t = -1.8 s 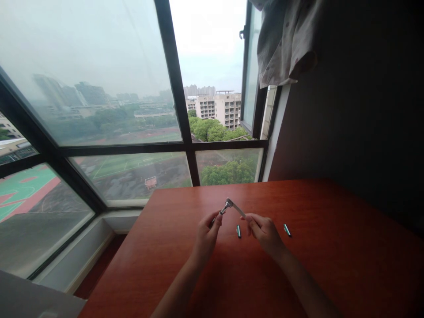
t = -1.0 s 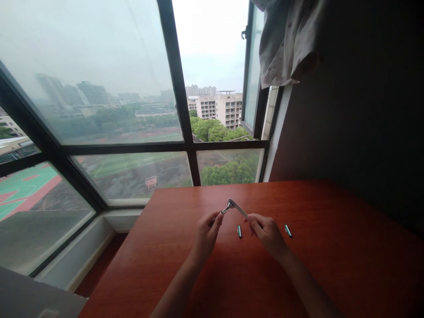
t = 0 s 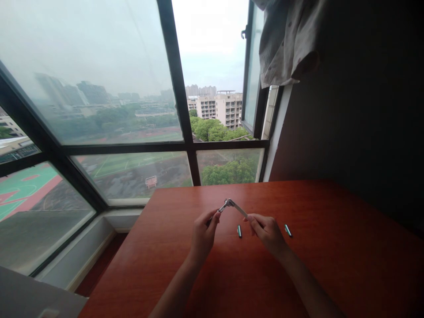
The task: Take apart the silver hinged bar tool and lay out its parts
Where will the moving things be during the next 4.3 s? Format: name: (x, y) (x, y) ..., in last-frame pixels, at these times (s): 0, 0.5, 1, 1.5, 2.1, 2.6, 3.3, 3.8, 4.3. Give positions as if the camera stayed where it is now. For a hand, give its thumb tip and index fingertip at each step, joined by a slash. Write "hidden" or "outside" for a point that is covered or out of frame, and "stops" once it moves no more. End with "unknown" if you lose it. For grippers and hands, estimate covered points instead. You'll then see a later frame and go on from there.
right hand: (250, 217)/(245, 225) (250, 217)/(245, 225) (250, 217)/(245, 225) (250, 217)/(244, 216) stops

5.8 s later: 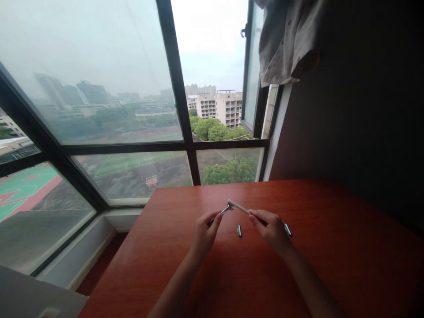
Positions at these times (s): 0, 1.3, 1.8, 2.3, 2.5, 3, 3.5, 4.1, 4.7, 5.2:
silver metal razor handle: (223, 212) (222, 210) (221, 210) (221, 210) (219, 209) (220, 209) (222, 210) (214, 207) (220, 209) (219, 209)
left hand: (222, 216)/(225, 212) (220, 215)/(223, 210) (221, 215)/(224, 211) (220, 215)/(223, 214) (219, 214)/(221, 210) (219, 214)/(222, 211) (221, 215)/(224, 215) (214, 212)/(217, 209) (219, 215)/(222, 213) (218, 214)/(221, 211)
right hand: (251, 216)/(246, 214) (249, 216)/(242, 220) (248, 217)/(242, 222) stops

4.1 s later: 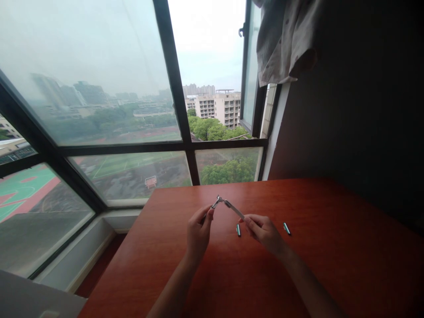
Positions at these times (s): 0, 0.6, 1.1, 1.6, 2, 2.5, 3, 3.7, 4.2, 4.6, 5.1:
silver metal razor handle: (213, 207) (219, 209) (218, 209) (217, 208) (223, 213) (218, 209) (219, 209) (223, 212) (218, 209) (216, 208) (219, 210)
left hand: (213, 212)/(216, 209) (218, 215)/(221, 213) (217, 214)/(220, 211) (216, 213)/(219, 210) (223, 217)/(225, 215) (217, 214)/(220, 210) (217, 214)/(220, 210) (222, 217)/(225, 215) (218, 214)/(220, 212) (215, 213)/(218, 210) (218, 215)/(221, 213)
right hand: (246, 218)/(240, 225) (247, 217)/(240, 223) (246, 217)/(241, 224) (246, 218)/(240, 224) (247, 217)/(240, 221) (246, 217)/(240, 225) (246, 217)/(240, 225) (247, 217)/(241, 223) (246, 218)/(240, 223) (246, 218)/(241, 215) (248, 218)/(242, 215)

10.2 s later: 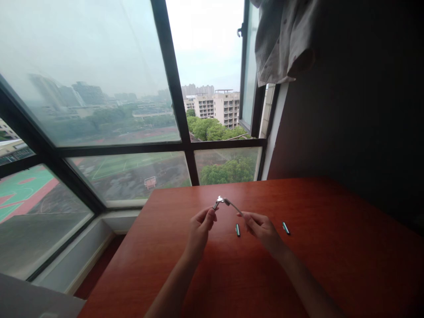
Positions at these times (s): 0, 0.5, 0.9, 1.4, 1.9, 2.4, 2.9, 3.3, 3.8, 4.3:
left hand: (215, 211)/(219, 214) (217, 212)/(223, 214) (214, 210)/(220, 212) (218, 211)/(223, 214) (223, 216)/(225, 213) (219, 215)/(222, 213) (219, 215)/(222, 213) (220, 216)/(223, 215) (216, 213)/(219, 211) (216, 213)/(219, 216)

